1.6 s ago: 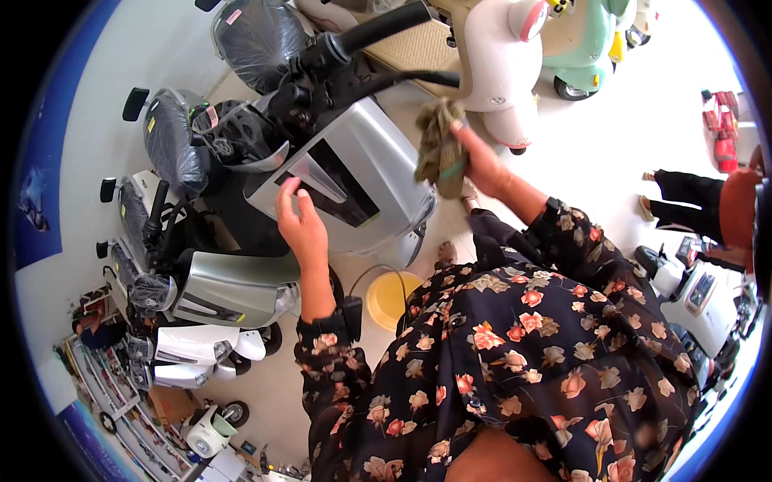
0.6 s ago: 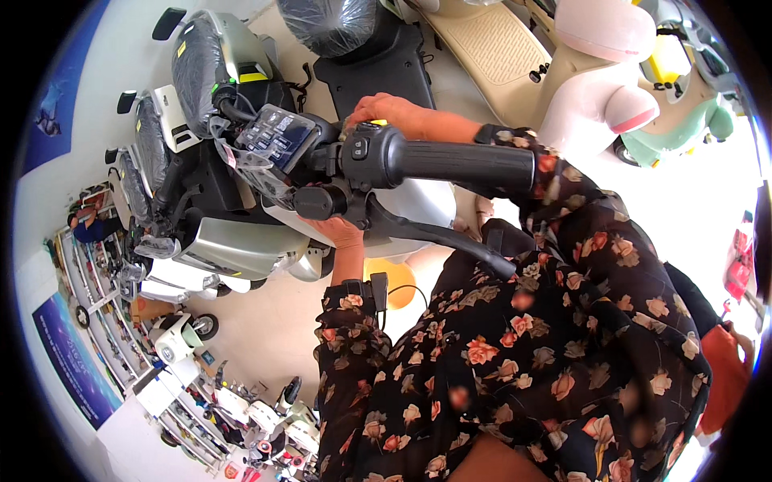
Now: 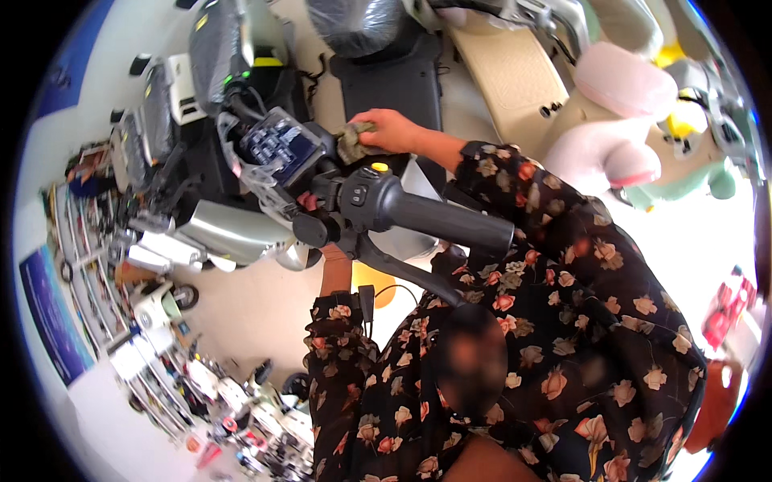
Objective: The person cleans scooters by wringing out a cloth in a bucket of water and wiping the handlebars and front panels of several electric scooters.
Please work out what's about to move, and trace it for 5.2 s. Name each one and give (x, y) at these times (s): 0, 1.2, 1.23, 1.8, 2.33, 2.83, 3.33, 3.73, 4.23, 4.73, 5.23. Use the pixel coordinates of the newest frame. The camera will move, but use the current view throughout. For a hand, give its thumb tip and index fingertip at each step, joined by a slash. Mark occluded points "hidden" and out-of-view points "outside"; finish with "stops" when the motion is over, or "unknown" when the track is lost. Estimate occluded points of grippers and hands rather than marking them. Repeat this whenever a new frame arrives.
olive green striped cloth: (352, 141) (248, 146) (248, 142) (377, 174) (338, 119) (364, 145) (440, 110) (321, 233) (285, 148) (284, 154) (332, 196)
left hand: (327, 204)/(315, 190) (397, 255)/(365, 215) (396, 254)/(364, 214) (398, 257)/(359, 219) (383, 255)/(346, 217) (388, 258)/(359, 216) (393, 265)/(361, 230) (344, 262)/(300, 228) (290, 159)/(262, 146) (290, 168)/(272, 160) (350, 198)/(323, 193)
right hand: (363, 132)/(354, 123) (265, 146)/(251, 134) (262, 143)/(248, 132) (392, 171)/(363, 161) (341, 118)/(334, 105) (382, 146)/(363, 145) (462, 69)/(423, 82) (446, 351)/(348, 259) (470, 251)/(435, 216) (466, 253)/(431, 237) (458, 185)/(456, 153)

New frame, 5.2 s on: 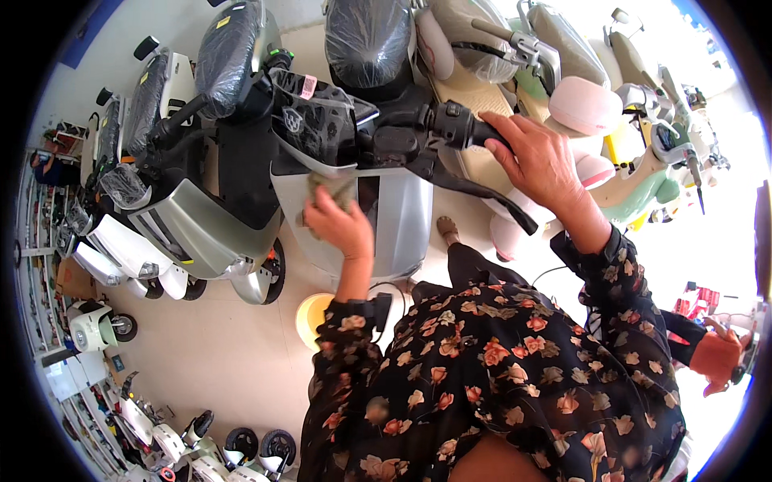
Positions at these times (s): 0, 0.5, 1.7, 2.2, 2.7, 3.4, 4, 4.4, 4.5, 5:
olive green striped cloth: (330, 193) (368, 170) (334, 284) (420, 229) (478, 223) (505, 227) (436, 250) (421, 285) (416, 284) (401, 293)
left hand: (347, 200)/(323, 187) (400, 190)/(405, 167) (342, 274)/(326, 266) (441, 220)/(456, 223) (512, 221)/(504, 214) (540, 251)/(548, 231) (511, 280)/(509, 269) (479, 304)/(477, 304) (475, 307)/(472, 306) (442, 313)/(438, 312)
right hand: (494, 145)/(492, 122) (482, 127)/(486, 109) (465, 122)/(473, 106) (512, 216)/(514, 193) (565, 251)/(560, 249) (602, 268)/(597, 265) (701, 407)/(722, 389) unknown

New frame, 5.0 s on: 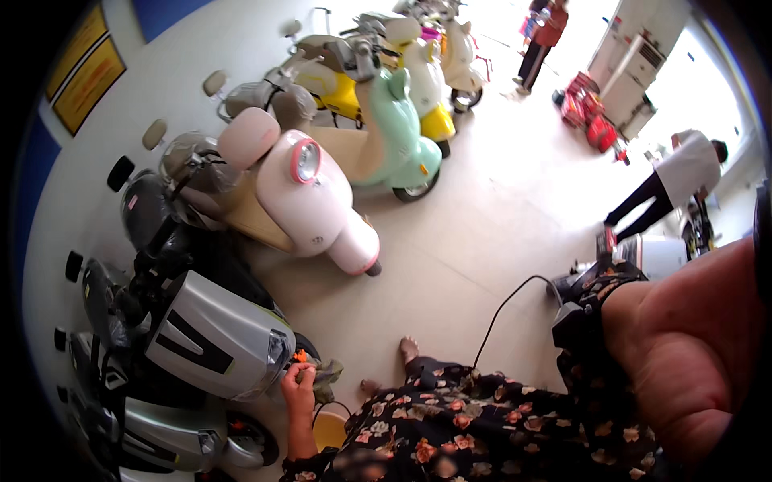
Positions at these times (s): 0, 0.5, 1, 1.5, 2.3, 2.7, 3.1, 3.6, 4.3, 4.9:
olive green striped cloth: (323, 377) (337, 355) (382, 308) (442, 333) (352, 442) (341, 444) stops
left hand: (311, 368)/(312, 369) (340, 335)/(342, 336) (422, 268)/(423, 271) (457, 339)/(443, 314) (348, 465)/(333, 464) outside outside outside outside/(337, 478) (355, 447)/(338, 444)
right hand: (662, 308)/(710, 267) (685, 305)/(718, 285) (494, 277)/(491, 249) (473, 308)/(467, 312) (428, 413)/(418, 407) (430, 418)/(421, 412) (418, 428)/(409, 421) (403, 468)/(395, 458) (337, 436)/(348, 428) (354, 429)/(365, 428)

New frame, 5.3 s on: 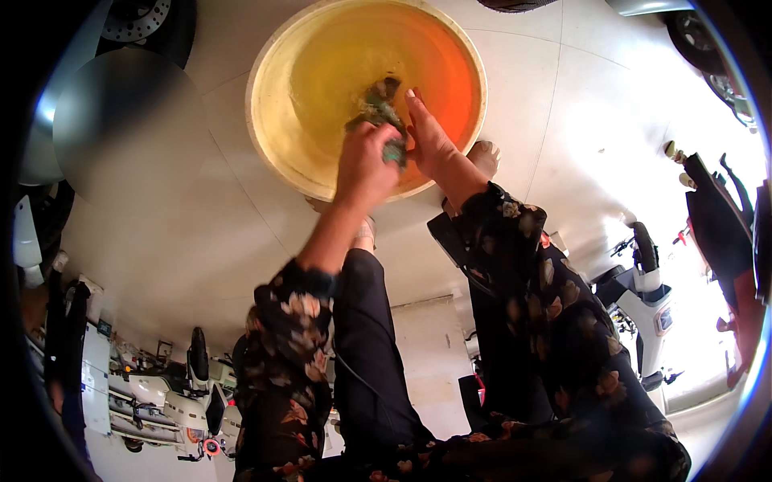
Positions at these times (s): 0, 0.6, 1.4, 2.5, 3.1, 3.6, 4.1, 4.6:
olive green striped cloth: (381, 120) (370, 134) (358, 163) (369, 106) (368, 162) (370, 123) (356, 127) (449, 109)
yellow plastic basin: (367, 99) (367, 99) (367, 99) (367, 99) (367, 99) (367, 99) (367, 99) (361, 81)
left hand: (386, 155)/(393, 134) (349, 87)/(343, 92) (354, 123)/(350, 96) (353, 124)/(366, 110) (359, 85)/(384, 87) (373, 113)/(377, 118) (375, 99)/(361, 86) (240, 62)/(247, 64)
right hand: (411, 88)/(404, 95) (391, 101)/(373, 115) (379, 233)/(389, 207) (352, 164)/(399, 75) (387, 142)/(339, 148) (319, 157)/(327, 161) (345, 143)/(361, 136) (428, 130)/(445, 110)

